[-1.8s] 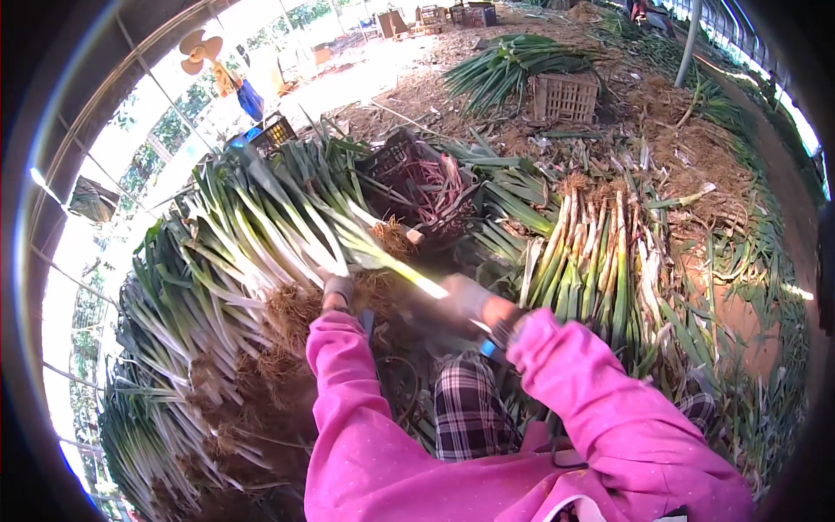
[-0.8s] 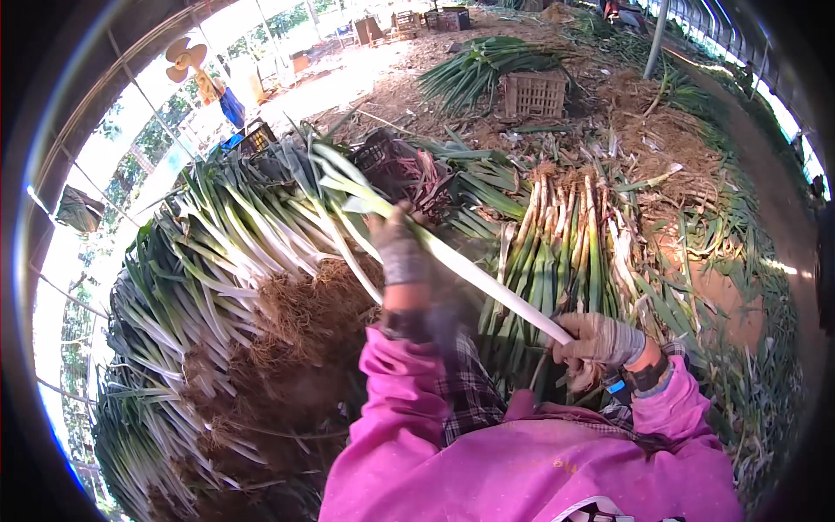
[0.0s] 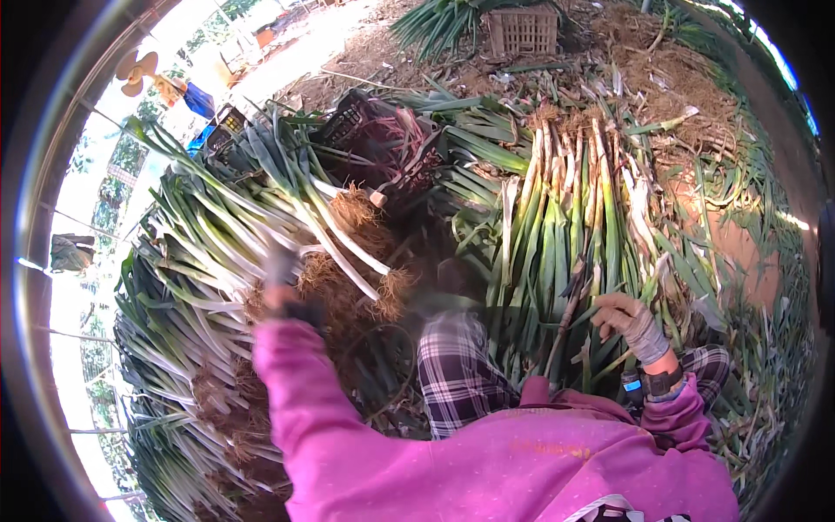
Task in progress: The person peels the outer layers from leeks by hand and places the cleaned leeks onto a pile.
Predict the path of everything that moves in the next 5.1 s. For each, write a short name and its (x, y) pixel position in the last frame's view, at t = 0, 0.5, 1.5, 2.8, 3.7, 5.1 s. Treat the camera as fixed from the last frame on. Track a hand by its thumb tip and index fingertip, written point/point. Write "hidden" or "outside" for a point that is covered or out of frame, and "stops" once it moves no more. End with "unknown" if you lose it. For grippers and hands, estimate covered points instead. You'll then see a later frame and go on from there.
metal air blow gun: (574, 290) (574, 290) (584, 269) (609, 291) (602, 212) (608, 273)
bunch of thick leeks: hidden hidden (595, 230) (611, 249) (608, 232) (621, 281)
left hand: (296, 235)/(268, 220) (372, 250)/(362, 239) (582, 306)/(584, 287) (612, 321)/(609, 286) (607, 229)/(599, 211) (612, 315)/(605, 289)
right hand: (607, 312)/(597, 302) (610, 323)/(604, 317) (596, 235)/(603, 233) (613, 263)/(625, 265) (601, 250)/(611, 246) (612, 315)/(617, 307)

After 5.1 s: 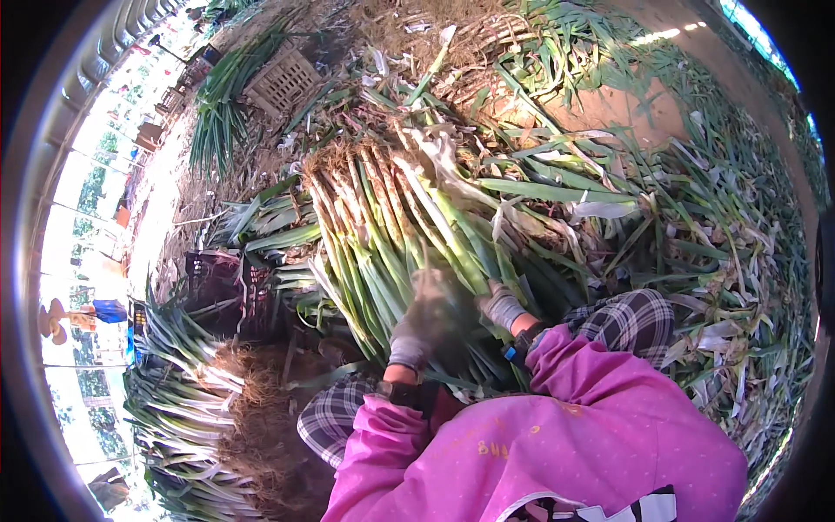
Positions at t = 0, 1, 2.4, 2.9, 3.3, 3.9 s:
metal air blow gun: (427, 281) (426, 288) (444, 285) (430, 258) (409, 216) (433, 250)
bunch of thick leeks: (467, 261) (575, 169) (480, 252) (476, 247) (471, 240) (482, 235)
left hand: (448, 322)/(431, 298) (440, 317)/(429, 297) (456, 316)/(445, 294) (432, 285)/(418, 264) (415, 230)/(404, 220) (439, 281)/(443, 260)
right hand: (475, 300)/(483, 284) (564, 214)/(565, 210) (476, 274)/(486, 263) (475, 269)/(485, 260) (471, 271)/(487, 256) (480, 272)/(496, 254)

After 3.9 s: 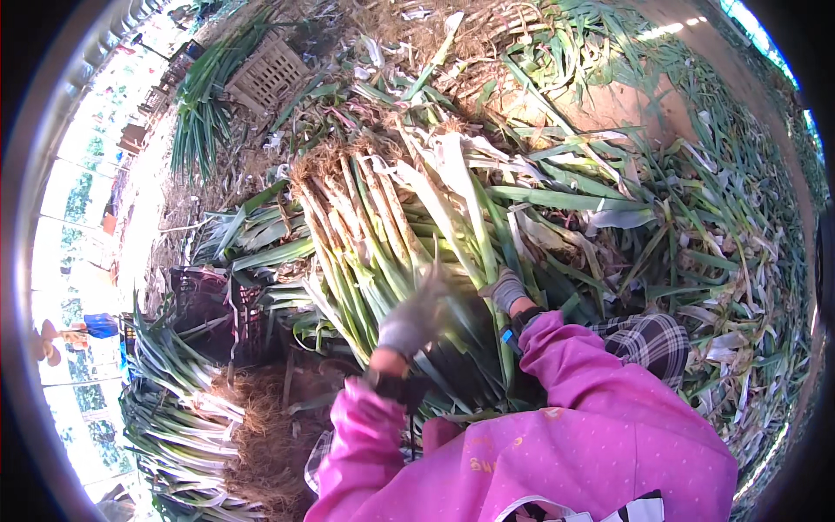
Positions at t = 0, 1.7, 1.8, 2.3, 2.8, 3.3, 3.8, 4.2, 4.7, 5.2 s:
metal air blow gun: (433, 278) (406, 324) (407, 319) (388, 289) (387, 243) (407, 288) (410, 347) (414, 343) (401, 320) (359, 266)
bunch of thick leeks: (481, 248) (438, 285) (434, 280) (424, 287) (448, 320) (472, 316) (546, 322) (487, 293) (426, 279) (420, 289)
left hand: (444, 314)/(445, 288) (417, 360)/(415, 335) (419, 350)/(404, 329) (399, 320)/(382, 296) (391, 266)/(397, 246) (413, 322)/(403, 293) (423, 384)/(402, 361) (430, 376)/(407, 358) (411, 357)/(393, 333) (369, 289)/(355, 267)
right hand: (481, 289)/(497, 268) (434, 308)/(434, 308) (428, 308)/(428, 305) (419, 325)/(418, 317) (441, 361)/(438, 357) (462, 355)/(461, 345) (528, 360)/(521, 330) (478, 317)/(472, 312) (418, 301)/(418, 303) (412, 313)/(417, 309)

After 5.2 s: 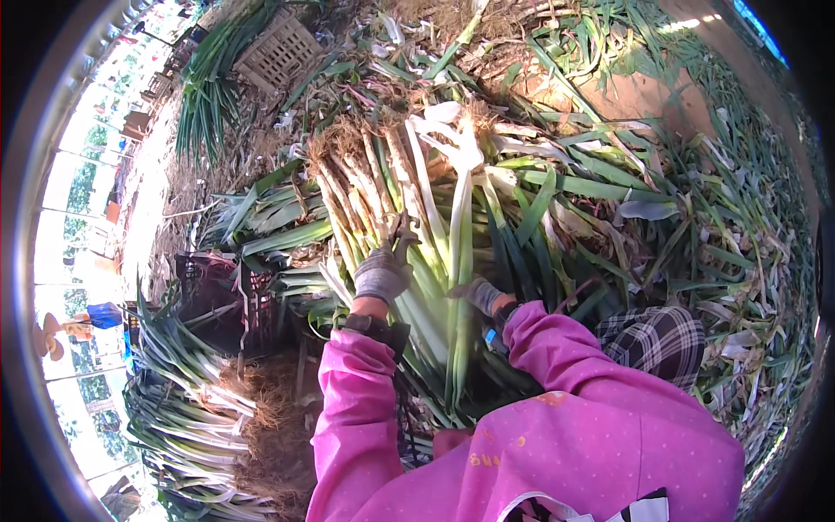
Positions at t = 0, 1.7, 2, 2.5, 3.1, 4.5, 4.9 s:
metal air blow gun: (402, 239) (433, 235) (436, 246) (429, 240) (439, 333) hidden hidden
bunch of thick leeks: (458, 268) (494, 309) (493, 311) (495, 310) (522, 311) (627, 386) (602, 331)
stripped leek leaves and skins: hidden hidden hidden hidden hidden (700, 135) (810, 235)
left hand: (411, 263)/(397, 239) (448, 254)/(449, 235) (440, 270)/(445, 249) (441, 258)/(446, 236) (450, 366)/(429, 349) (626, 411)/(642, 374) (598, 369)/(611, 329)
right hand: (449, 293)/(453, 289) (482, 342)/(482, 339) (481, 344)/(481, 344) (481, 345)/(483, 343) (508, 350)/(508, 340) (656, 107)/(657, 85) unknown

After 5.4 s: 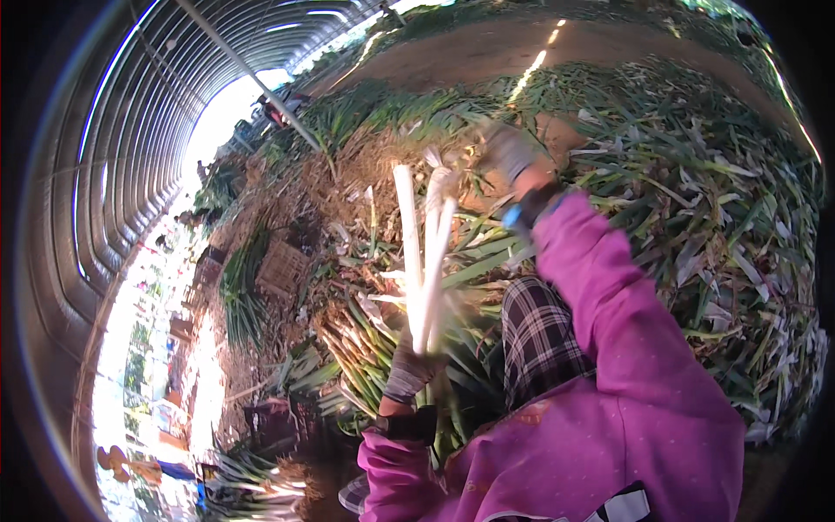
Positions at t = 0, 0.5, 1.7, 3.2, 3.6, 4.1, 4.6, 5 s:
metal air blow gun: hidden hidden hidden (420, 420) (407, 410) (398, 401) (403, 398) (414, 350)
bunch of thick leeks: (424, 333) (308, 280) (445, 314) hidden hidden hidden hidden hidden
loose leek leaf with white sheath: hidden hidden hidden (420, 333) (419, 320) (407, 309) (450, 245) (465, 133)
left hand: (446, 346)/(433, 315) (339, 275)/(304, 258) (433, 445)/(414, 409) (434, 414)/(418, 412) (426, 429)/(405, 421) (414, 422)/(397, 413) (422, 417)/(395, 411) (431, 372)/(420, 358)
right hand: (478, 140)/(483, 137) (413, 266)/(397, 240) (465, 220)/(446, 215) (454, 358)/(460, 363) (419, 346)/(424, 338) (408, 335)/(408, 320) (429, 226)/(431, 222) (428, 277)/(429, 278)

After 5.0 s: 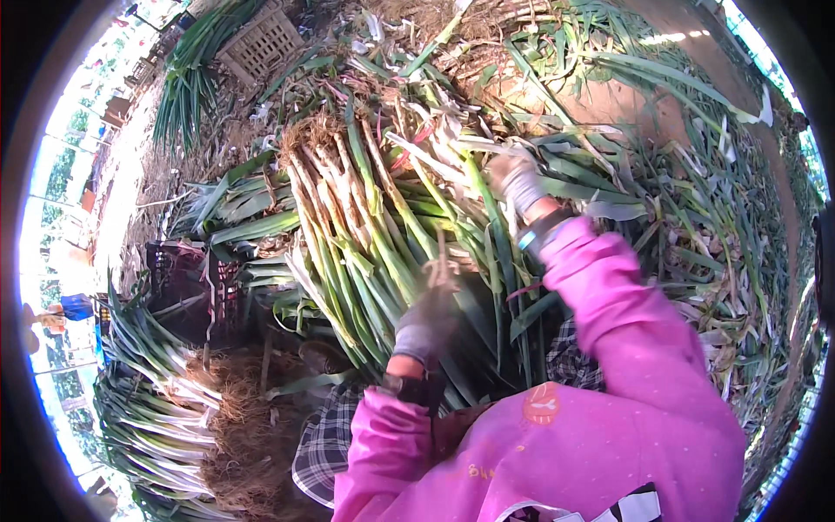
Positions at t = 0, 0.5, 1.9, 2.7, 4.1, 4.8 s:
metal air blow gun: (441, 271) (433, 282) (425, 265) (414, 299) (421, 319) (403, 265)
bunch of thin leeks: (446, 209) (427, 232) (466, 305) (447, 269) (442, 284) (474, 332)
left hand: (460, 321)/(444, 285) (446, 333)/(431, 300) (428, 275)/(415, 285) (422, 330)/(405, 313) (443, 362)/(427, 331) (414, 277)/(394, 276)
right hand: (489, 165)/(489, 168) (440, 248)/(446, 241) (478, 342)/(481, 332) (428, 286)/(427, 284) (439, 302)/(450, 287) (465, 355)/(471, 338)

